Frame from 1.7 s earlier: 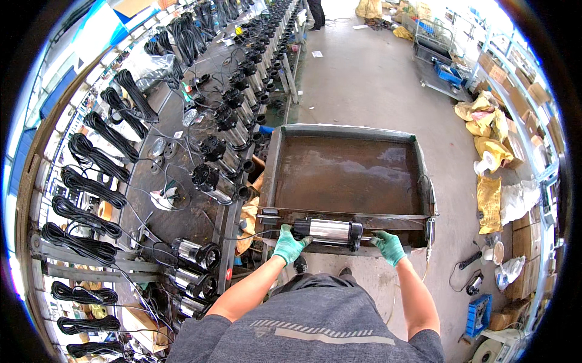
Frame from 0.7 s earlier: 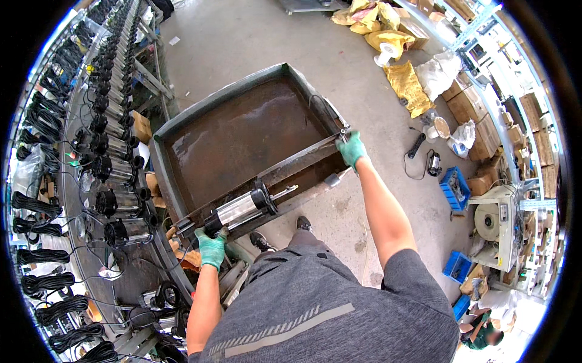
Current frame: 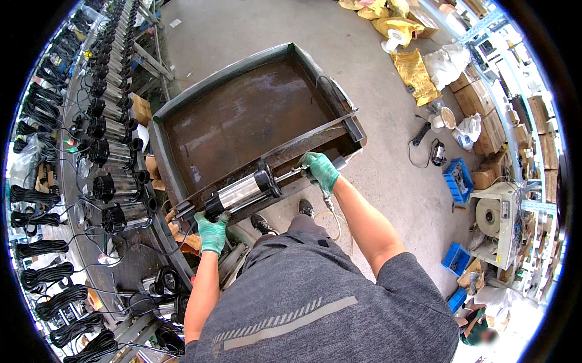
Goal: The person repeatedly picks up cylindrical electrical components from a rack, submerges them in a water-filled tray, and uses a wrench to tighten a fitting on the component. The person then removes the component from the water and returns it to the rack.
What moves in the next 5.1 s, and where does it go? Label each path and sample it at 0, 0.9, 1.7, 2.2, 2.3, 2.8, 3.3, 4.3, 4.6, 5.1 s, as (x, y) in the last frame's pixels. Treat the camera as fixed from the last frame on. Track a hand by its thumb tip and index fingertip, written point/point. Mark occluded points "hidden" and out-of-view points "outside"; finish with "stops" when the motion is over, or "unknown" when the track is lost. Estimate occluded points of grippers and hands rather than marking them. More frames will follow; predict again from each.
metal air nozzle on a yellow hose: (317, 179) (322, 176) (359, 131) stops
slim metal tube fitting: (185, 212) (185, 212) (185, 212) (190, 209) (191, 209) (194, 214) (195, 220) (199, 216) stops
left hand: (229, 212)/(208, 210) (230, 214)/(210, 210) (231, 213)/(212, 209) (183, 218)/(182, 211) (183, 218)/(184, 210) (196, 221)/(194, 218) (195, 225)/(197, 222) (193, 217)/(198, 206) (205, 221)/(204, 214) (203, 219)/(202, 207)
right hand: (304, 160)/(300, 165) (310, 160)/(309, 158) (344, 116)/(351, 113) (252, 168)/(254, 163) (254, 167)/(256, 163) (256, 166)/(258, 164) stops

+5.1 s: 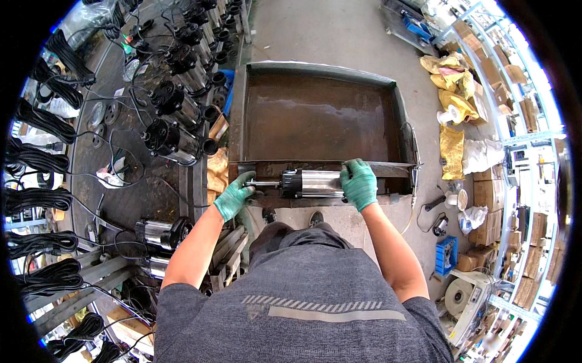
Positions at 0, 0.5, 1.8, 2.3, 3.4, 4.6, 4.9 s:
left hand: (255, 188)/(257, 175) (252, 184)/(245, 182) (246, 185)/(244, 174) (242, 187)/(238, 182) (248, 193)/(250, 185) (249, 184)/(249, 188) (249, 188)/(247, 184)

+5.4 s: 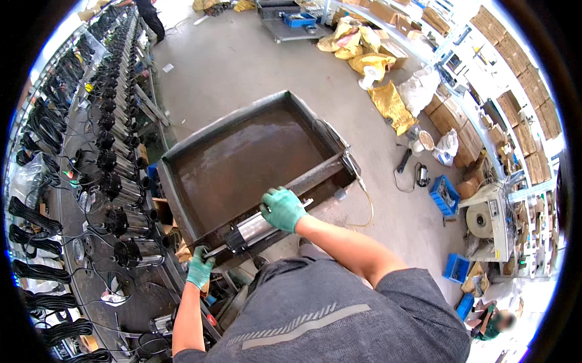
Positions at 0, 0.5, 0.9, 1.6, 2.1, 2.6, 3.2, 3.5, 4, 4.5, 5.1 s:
steel and black cylindrical pump motor with cable: (256, 228) (259, 227) (259, 227) (260, 228) (262, 227) (261, 228) (257, 227) (259, 224) (259, 224) (259, 224) (270, 204)
metal air nozzle on a yellow hose: (352, 165) (350, 166) (277, 211) (202, 278) (204, 273) (204, 274) (203, 276) (248, 233) (355, 170) (356, 162) (356, 162)
slim metal tube fitting: (216, 251) (213, 251) (213, 251) (213, 251) (213, 251) (213, 251) (213, 251) (213, 251) (213, 251) (213, 251) (215, 228)
left hand: (212, 259)/(208, 250) (202, 271)/(196, 263) (244, 245)/(233, 230) (189, 259)/(197, 262) (198, 252)/(204, 257) (201, 251)/(206, 257) (187, 253)/(193, 256) (214, 212)/(223, 211) (227, 255)/(226, 249) (204, 283)/(192, 280) (190, 278)/(188, 283)
right hand: (263, 208)/(267, 204) (349, 176)/(353, 178) (287, 233)/(281, 226) (268, 211)/(268, 207) (270, 206)/(270, 204) (271, 205)/(270, 203) (269, 209)/(265, 204) (275, 245)/(266, 226) (359, 187)/(364, 186) (327, 188)/(328, 180) (293, 177)/(291, 176)

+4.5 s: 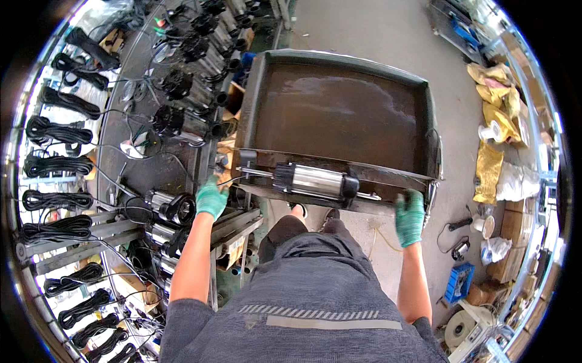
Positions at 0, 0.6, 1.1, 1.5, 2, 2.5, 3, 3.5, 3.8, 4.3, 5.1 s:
steel and black cylindrical pump motor with cable: (316, 181) (343, 172) (360, 133) (344, 133) (335, 132) stops
slim metal tube fitting: (257, 172) (275, 154) (317, 125) (302, 125) (293, 125) stops
left hand: (225, 189)/(217, 179) (215, 180)/(210, 182) (283, 139)/(274, 141) (283, 134)/(274, 142) (280, 135)/(272, 144) (276, 133)/(267, 142) stops
right hand: (399, 198)/(405, 192) (384, 166)/(383, 163) (383, 131)/(387, 126) (366, 129)/(368, 121) (376, 136)/(376, 125) (417, 153)/(419, 159) (414, 153)/(416, 161) stops

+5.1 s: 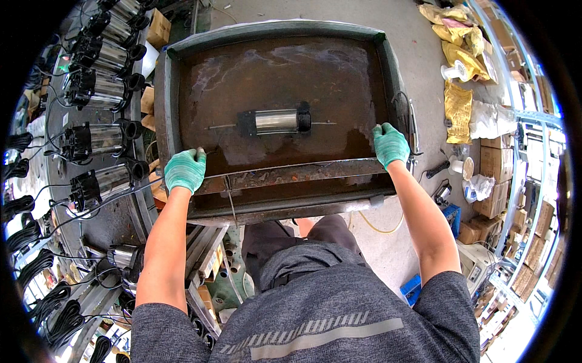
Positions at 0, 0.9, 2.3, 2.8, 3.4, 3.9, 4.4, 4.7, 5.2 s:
steel and black cylindrical pump motor with cable: (275, 121) (275, 121) (273, 122) (275, 118) (261, 119) (258, 173) (264, 206) (263, 209) (263, 198)
slim metal tube fitting: (222, 126) (222, 126) (222, 126) (224, 122) (218, 127) (193, 171) (202, 203) (198, 208) (203, 198)
right hand: (378, 126)/(382, 132) (378, 126)/(382, 132) (316, 121)/(326, 114) (306, 110)/(316, 103) (305, 109)/(317, 94) (326, 140)/(339, 127) (300, 197)/(311, 182) (298, 197)/(306, 179) (290, 181)/(291, 175)

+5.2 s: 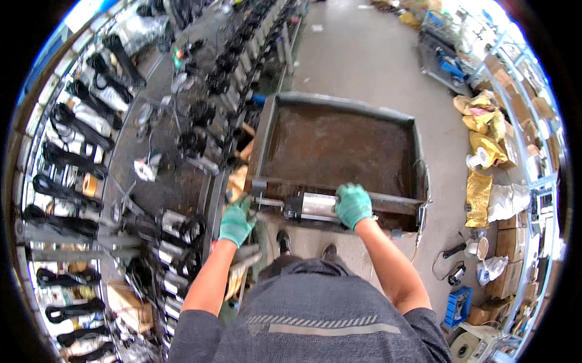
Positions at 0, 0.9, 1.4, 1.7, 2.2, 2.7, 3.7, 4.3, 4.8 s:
slim metal tube fitting: (269, 201) (272, 203) (272, 203) (273, 202) (273, 202) (273, 202) (271, 202) (259, 186) (258, 185)
left hand: (253, 218)/(249, 202) (264, 195)/(268, 199) (263, 200)/(266, 196) (266, 193)/(265, 199) (263, 204)/(267, 199) (263, 205)/(267, 197) (263, 198)/(266, 196) (245, 180)/(242, 183) (291, 220)/(290, 197)
right hand: (340, 199)/(341, 196) (341, 200)/(343, 197) (341, 201)/(343, 197) (340, 200)/(342, 197) (341, 199)/(342, 197) (341, 201)/(342, 197) (340, 199)/(342, 196) (344, 198)/(345, 196) (373, 189)/(374, 187)

